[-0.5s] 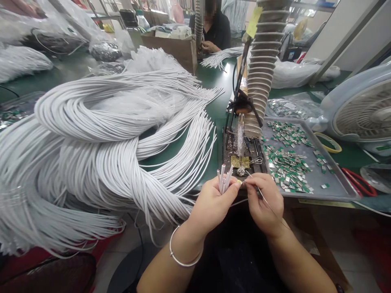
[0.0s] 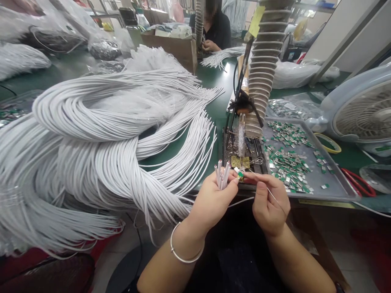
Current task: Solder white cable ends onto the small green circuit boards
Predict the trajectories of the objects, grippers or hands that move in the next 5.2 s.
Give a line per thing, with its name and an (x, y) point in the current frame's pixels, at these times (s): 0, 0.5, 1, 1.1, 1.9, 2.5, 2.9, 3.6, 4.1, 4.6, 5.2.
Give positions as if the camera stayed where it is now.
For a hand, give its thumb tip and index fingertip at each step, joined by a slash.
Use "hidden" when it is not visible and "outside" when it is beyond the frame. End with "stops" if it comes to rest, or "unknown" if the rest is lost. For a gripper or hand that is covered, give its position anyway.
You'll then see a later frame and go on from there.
bunch of white cables: (222, 176) (223, 168) (221, 166) (221, 166) (224, 174) (222, 168) (221, 167) (228, 187) (224, 190) (222, 181) (222, 187)
thin solder wire: (271, 194) (270, 189) (268, 189) (268, 189) (271, 193) (268, 188) (268, 189) (268, 202) (309, 208) (302, 184) (308, 186)
small green circuit board: (239, 173) (240, 165) (240, 163) (240, 163) (243, 172) (243, 169) (243, 169) (243, 184) hidden hidden hidden
left hand: (239, 178)/(236, 185) (241, 172)/(237, 177) (239, 170)/(238, 174) (239, 170)/(238, 174) (238, 174)/(240, 178) (239, 169)/(239, 175) (239, 168)/(240, 174) (239, 183)/(243, 191) (238, 195)/(235, 200) (231, 189)/(232, 186) (238, 188)/(232, 185)
right hand: (257, 185)/(254, 175) (254, 181)/(248, 176) (252, 179)/(246, 174) (252, 179)/(246, 173) (255, 183)/(248, 179) (252, 179)/(245, 174) (252, 177)/(245, 172) (256, 192)/(246, 186) (289, 191)/(280, 183) (282, 169)/(278, 172) (287, 171)/(283, 174)

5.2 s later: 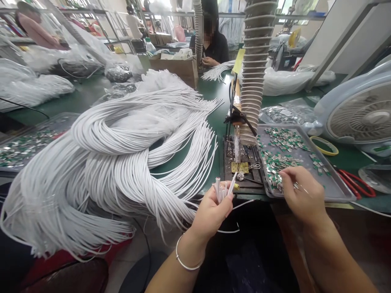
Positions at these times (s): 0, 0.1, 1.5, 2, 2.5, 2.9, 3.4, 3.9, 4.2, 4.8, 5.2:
bunch of white cables: (223, 190) (220, 189) (225, 185) (225, 178) (225, 174) (226, 174) (226, 175) (225, 179) (223, 180) (224, 177) (224, 172)
thin solder wire: (302, 187) (295, 193) (267, 197) (265, 198) (262, 195) (260, 195) (260, 195) (263, 193) (258, 191) (265, 190) (263, 192)
small green circuit board: hidden (271, 179) (241, 181) (241, 176) (241, 172) (242, 171) (241, 173) (243, 177) (240, 181) (238, 173) (238, 170)
left hand: (237, 191)/(232, 189) (236, 189)/(229, 190) (238, 183)/(237, 183) (236, 178)/(237, 179) (237, 174)/(237, 174) (236, 174)/(237, 174) (237, 175)/(237, 175) (238, 181)/(237, 183) (236, 183)/(236, 185) (236, 180)/(234, 183) (235, 177)/(234, 178)
right hand: (282, 174)/(279, 177) (276, 181)/(273, 183) (248, 185)/(245, 182) (256, 191)/(252, 180) (249, 185)/(242, 177) (248, 185)/(241, 176) (248, 185)/(240, 177) (252, 183)/(244, 176) (248, 183)/(242, 182) (253, 184)/(246, 178) (247, 181)/(240, 178)

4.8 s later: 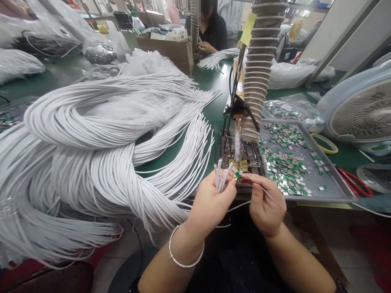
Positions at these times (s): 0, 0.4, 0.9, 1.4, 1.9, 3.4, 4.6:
bunch of white cables: (221, 177) (222, 172) (221, 171) (223, 176) (220, 177) (223, 186) (223, 185)
thin solder wire: (268, 193) (266, 196) (264, 194) (266, 193) (268, 196) (268, 202) (292, 184)
small green circuit board: (237, 173) (237, 170) (237, 169) (238, 172) (241, 179) (241, 185) hidden
left hand: (235, 181)/(233, 184) (235, 177)/(234, 178) (235, 176)/(234, 177) (236, 180)/(235, 181) (235, 178)/(237, 186) (237, 182)/(241, 191) (235, 187)/(235, 186)
right hand: (253, 186)/(246, 179) (247, 182)/(241, 179) (247, 182)/(240, 177) (254, 185)/(246, 176) (251, 187)/(246, 184) (252, 191)/(244, 188) (274, 173)/(268, 172)

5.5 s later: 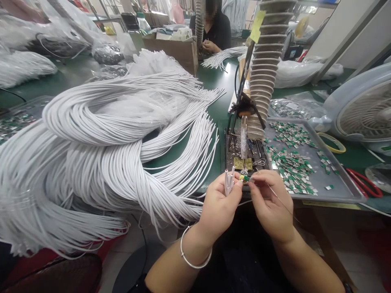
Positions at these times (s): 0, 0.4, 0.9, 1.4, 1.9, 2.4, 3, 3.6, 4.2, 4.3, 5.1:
bunch of white cables: (229, 182) (229, 184) (226, 176) (226, 172) (227, 167) (227, 167) (228, 172) (228, 180) (228, 174) (228, 172) (229, 168)
thin solder wire: (274, 194) (272, 193) (272, 200) (270, 198) (268, 194) (268, 194) (271, 196) (267, 197) (275, 191) (273, 191) (271, 188)
small green circuit board: (247, 179) (247, 180) (244, 176) (245, 174) (247, 170) (248, 169) (247, 174) (245, 183) (244, 171) (243, 170) (245, 167)
left hand: (243, 180)/(243, 184) (242, 182)/(244, 186) (243, 179)/(239, 179) (243, 176)/(239, 177) (246, 171)/(240, 172) (246, 171)/(241, 172) (244, 176)/(241, 178) (243, 185)/(243, 190) (244, 179)/(240, 184) (243, 177)/(240, 181) (243, 173)/(241, 176)
right hand: (252, 184)/(252, 181) (252, 186)/(250, 183) (262, 194)/(259, 178) (256, 188)/(249, 182) (255, 183)/(247, 177) (255, 181)/(246, 176) (260, 185)/(252, 177) (253, 185)/(246, 184) (262, 185)/(255, 178) (257, 184)/(251, 180) (255, 179)/(248, 175)

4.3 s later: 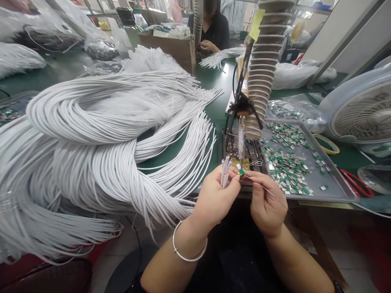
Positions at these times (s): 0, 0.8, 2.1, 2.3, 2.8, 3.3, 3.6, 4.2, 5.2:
bunch of white cables: (225, 173) (227, 168) (221, 189) (217, 187) (213, 184) (217, 184) (218, 184) (223, 185) (224, 184)
thin solder wire: (270, 191) (269, 189) (303, 192) (309, 187) (305, 188) (300, 187) (302, 188) (289, 191) (271, 189)
small green circuit board: hidden hidden hidden hidden hidden hidden (272, 173) (262, 176) (242, 181)
left hand: (240, 178)/(237, 182) (240, 173)/(239, 177) (234, 184)/(236, 191) (233, 185)/(233, 190) (230, 181)/(233, 184) (233, 182)/(233, 186) (232, 183)/(232, 187) (238, 185)/(235, 188) (238, 183)/(239, 186)
right hand: (254, 185)/(248, 181) (252, 179)/(245, 176) (287, 182)/(279, 175) (283, 177)/(280, 175) (281, 175)/(275, 172) (279, 175)/(272, 172) (279, 176)/(273, 175) (268, 182)/(263, 180) (249, 183)/(243, 182)

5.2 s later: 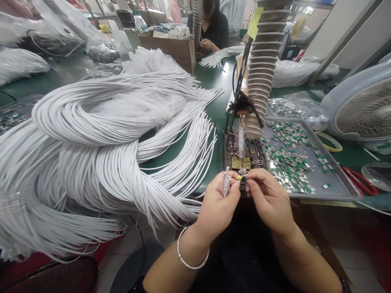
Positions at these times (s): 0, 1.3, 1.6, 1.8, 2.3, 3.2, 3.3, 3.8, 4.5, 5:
bunch of white cables: (225, 183) (228, 169) (228, 168) (228, 168) (228, 170) (225, 176) (224, 175) (225, 165) (224, 165) (234, 189)
thin solder wire: (272, 188) (268, 195) (267, 194) (267, 194) (268, 198) (268, 192) (271, 193) (271, 192) (268, 189) (273, 202)
small green circuit board: (243, 180) (245, 170) (245, 169) (245, 169) (245, 170) (243, 175) (242, 174) (241, 165) (241, 165) (247, 184)
left hand: (239, 182)/(240, 185) (239, 172)/(239, 173) (239, 171)/(240, 172) (239, 170)/(240, 172) (239, 171)/(240, 173) (243, 181)/(239, 187) (243, 180)/(239, 185) (240, 172)/(237, 176) (240, 171)/(238, 175) (242, 187)/(245, 195)
right hand: (250, 182)/(244, 181) (254, 182)/(246, 177) (253, 181)/(245, 176) (253, 181)/(246, 176) (253, 184)/(246, 177) (257, 186)/(254, 170) (259, 185)/(259, 169) (254, 180)/(246, 176) (252, 178)/(245, 175) (261, 190)/(253, 183)

